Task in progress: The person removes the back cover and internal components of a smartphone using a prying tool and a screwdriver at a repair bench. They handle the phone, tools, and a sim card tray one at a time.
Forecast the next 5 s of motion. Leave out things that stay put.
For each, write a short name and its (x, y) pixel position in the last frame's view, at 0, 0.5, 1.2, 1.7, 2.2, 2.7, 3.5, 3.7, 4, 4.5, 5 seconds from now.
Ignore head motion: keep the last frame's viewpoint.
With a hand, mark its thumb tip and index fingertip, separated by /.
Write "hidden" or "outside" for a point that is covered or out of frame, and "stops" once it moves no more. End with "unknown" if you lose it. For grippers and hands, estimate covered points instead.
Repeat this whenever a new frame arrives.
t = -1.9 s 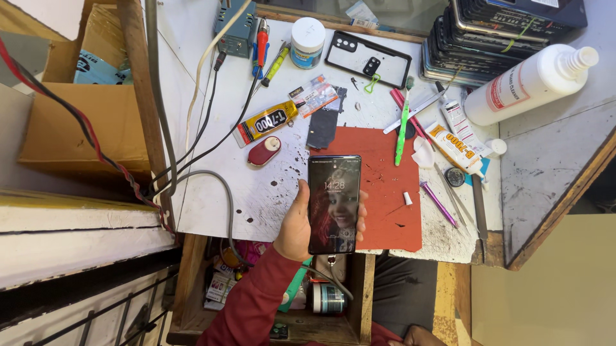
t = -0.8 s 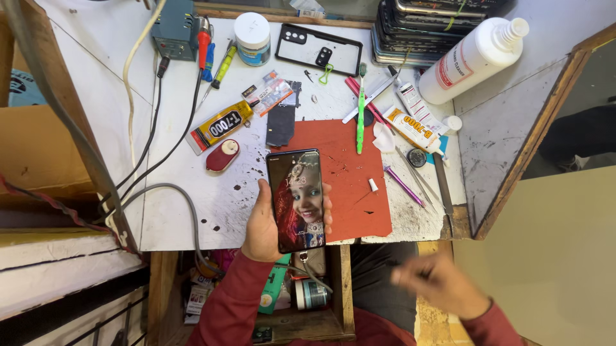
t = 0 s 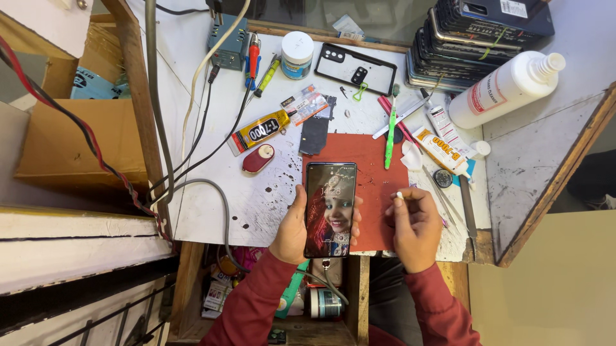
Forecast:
black smartphone: (329, 210) (330, 209) (329, 209) (322, 207) (327, 208) (340, 222) (341, 229) (341, 228) (341, 229) (344, 226) (341, 223)
small white cap with pin: (398, 195) (402, 194) (399, 194) (399, 195) (400, 193) (378, 155) (360, 180) (359, 179) (361, 182) (357, 180) (352, 172)
left hand: (296, 182)/(356, 198) (297, 182)/(356, 197) (294, 183)/(354, 200) (287, 181)/(348, 194) (292, 182)/(352, 197) (313, 198)/(361, 219) (317, 213)/(360, 235) (317, 213)/(360, 235) (318, 213)/(361, 237) (321, 207)/(362, 229) (315, 199)/(359, 229)
right hand: (398, 200)/(400, 195) (400, 200)/(400, 195) (397, 201)/(398, 195) (398, 201)/(398, 195) (399, 201)/(400, 192) (383, 161)/(385, 143) (360, 189)/(362, 177) (358, 190)/(362, 179) (359, 192)/(362, 180) (364, 185)/(361, 176) (366, 183)/(358, 164)

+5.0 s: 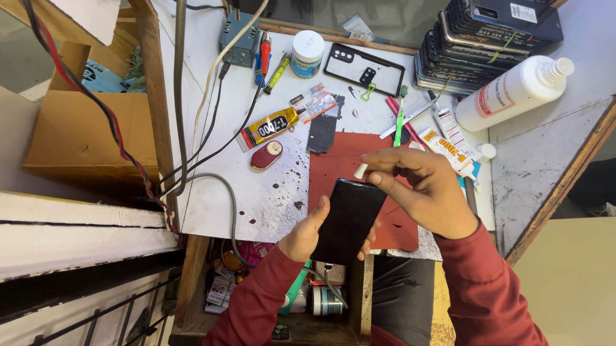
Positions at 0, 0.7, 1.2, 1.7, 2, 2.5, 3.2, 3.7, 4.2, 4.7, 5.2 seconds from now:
small white cap with pin: (361, 170) (356, 166) (356, 166) (356, 165) (356, 165) (355, 166) (359, 165) (359, 168) (359, 170) (360, 169) (354, 153)
left hand: (323, 197)/(365, 228) (321, 195)/(366, 219) (323, 193)/(367, 218) (322, 193)/(366, 220) (324, 193)/(367, 220) (324, 193)/(368, 221) (323, 193)/(366, 225) (322, 194)/(365, 233) (324, 192)/(363, 237) (325, 193)/(366, 233) (317, 188)/(369, 215)
right hand: (374, 181)/(366, 163) (369, 174)/(360, 154) (363, 168)/(361, 157) (363, 168)/(361, 160) (363, 170)/(361, 162) (362, 171)/(360, 161) (362, 174)/(364, 164) (362, 176)/(364, 169) (364, 178)/(367, 172) (364, 178)/(368, 173) (353, 155)/(356, 150)

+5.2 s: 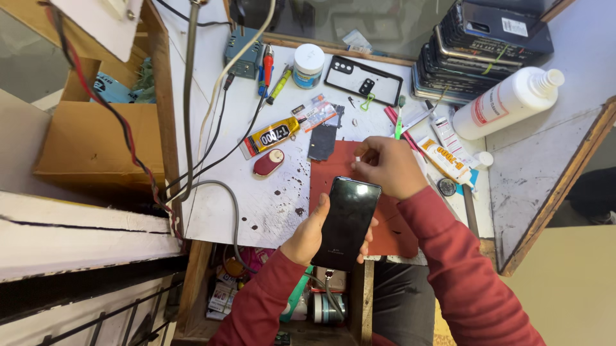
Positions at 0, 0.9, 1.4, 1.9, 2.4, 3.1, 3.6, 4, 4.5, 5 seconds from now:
black smartphone: (346, 223) (344, 223) (342, 221) (345, 222) (345, 221) (309, 196) stops
SIM card tray: hidden hidden hidden hidden (353, 159) (349, 181) (345, 183) (347, 182) stops
left hand: (321, 193)/(371, 220) (326, 191)/(365, 230) (324, 190)/(359, 233) (328, 187)/(363, 227) (325, 187)/(368, 222) (269, 176)/(329, 174) stops
right hand: (357, 161)/(359, 156) (364, 181)/(361, 177) (365, 178)/(362, 173) (355, 173)/(354, 170) (356, 161)/(357, 160) (360, 188)/(357, 178) (352, 186)/(349, 181) (359, 192)/(357, 188) (381, 200)/(377, 194) (350, 185)/(357, 184)

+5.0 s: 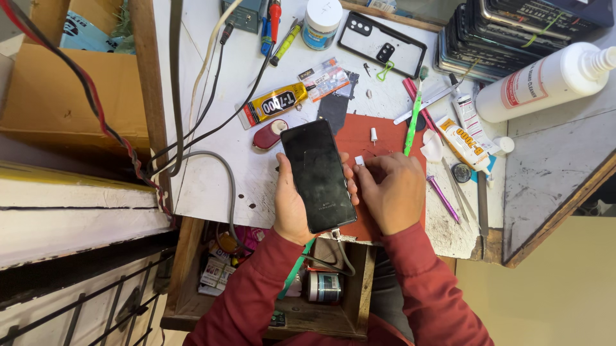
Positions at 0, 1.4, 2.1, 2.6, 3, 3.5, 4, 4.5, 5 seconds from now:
black smartphone: (319, 176) (309, 173) (309, 174) (310, 174) (312, 176) (325, 186) (325, 187) (321, 186) (320, 180)
SIM card tray: (359, 161) (346, 169) (352, 166) (355, 169) stops
left hand: (275, 152)/(343, 156) (265, 155)/(328, 149) (264, 154)/(329, 150) (266, 154)/(330, 150) (270, 153)/(333, 155) (311, 151)/(336, 169) (322, 164)/(317, 163) (326, 177)/(299, 166) (356, 172)/(350, 160)
right hand: (360, 167)/(368, 166) (355, 176)/(355, 172) (358, 178)/(356, 169) (359, 177)/(363, 175) (390, 179)/(390, 174) (435, 211)/(437, 207) (448, 219)/(452, 213) (470, 209)/(478, 207) (464, 206)/(469, 207)

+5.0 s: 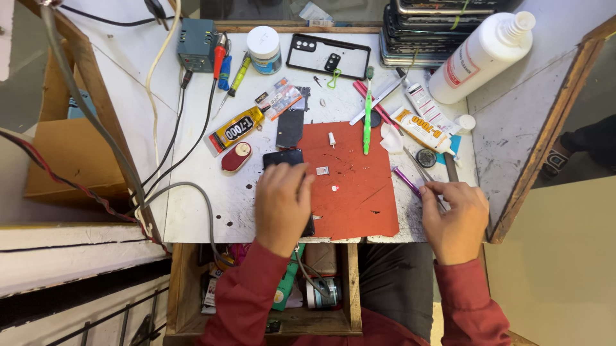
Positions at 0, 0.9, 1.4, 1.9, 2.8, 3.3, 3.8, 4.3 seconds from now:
SIM card tray: (322, 170) (323, 167) (315, 171) (327, 177) (327, 182) (330, 181) (331, 183) (328, 179)
pink-handled blade tool: (375, 104) (371, 103) (394, 101) (420, 171) (364, 215) (367, 211) (380, 204) (379, 201)
left hand: (309, 176)/(302, 166) (314, 170)/(311, 168) (306, 173)/(308, 164) (314, 179)/(317, 167) (313, 180)/(317, 173) (318, 187)/(321, 177) stops
right hand: (423, 189)/(429, 189) (390, 105)/(385, 103) (402, 106)/(412, 110) (397, 172)/(401, 165) (337, 201)/(353, 197) (341, 200)/(354, 195) (354, 198)/(366, 191) (353, 197)/(364, 191)

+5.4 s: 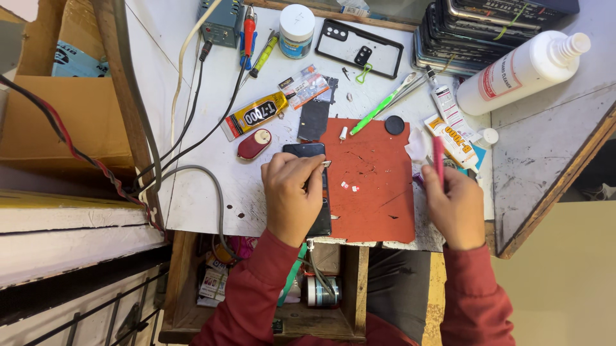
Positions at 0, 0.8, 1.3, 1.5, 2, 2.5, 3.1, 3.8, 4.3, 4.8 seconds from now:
SIM card tray: (325, 163) (315, 156) (288, 143) (280, 140) (276, 139) (278, 138) (278, 139) (278, 138) (276, 138) (232, 173)
pink-handled blade tool: (439, 165) (426, 164) stops
left hand: (322, 166)/(324, 159) (311, 159)/(311, 150) (283, 149)/(280, 140) (275, 146)/(270, 138) (269, 143)/(264, 136) (271, 143)/(266, 134) (271, 145)/(266, 135) (271, 144)/(267, 134) (270, 144)/(266, 134) (229, 179)/(223, 171)
right hand: (431, 165)/(431, 182) (355, 197)/(358, 181) (365, 200)/(363, 183) (366, 200)/(365, 183) (365, 202)/(363, 186) (363, 201)/(361, 188) (358, 197)/(358, 193) (355, 191)/(355, 183) (343, 190)/(343, 184) (340, 201)/(342, 200)

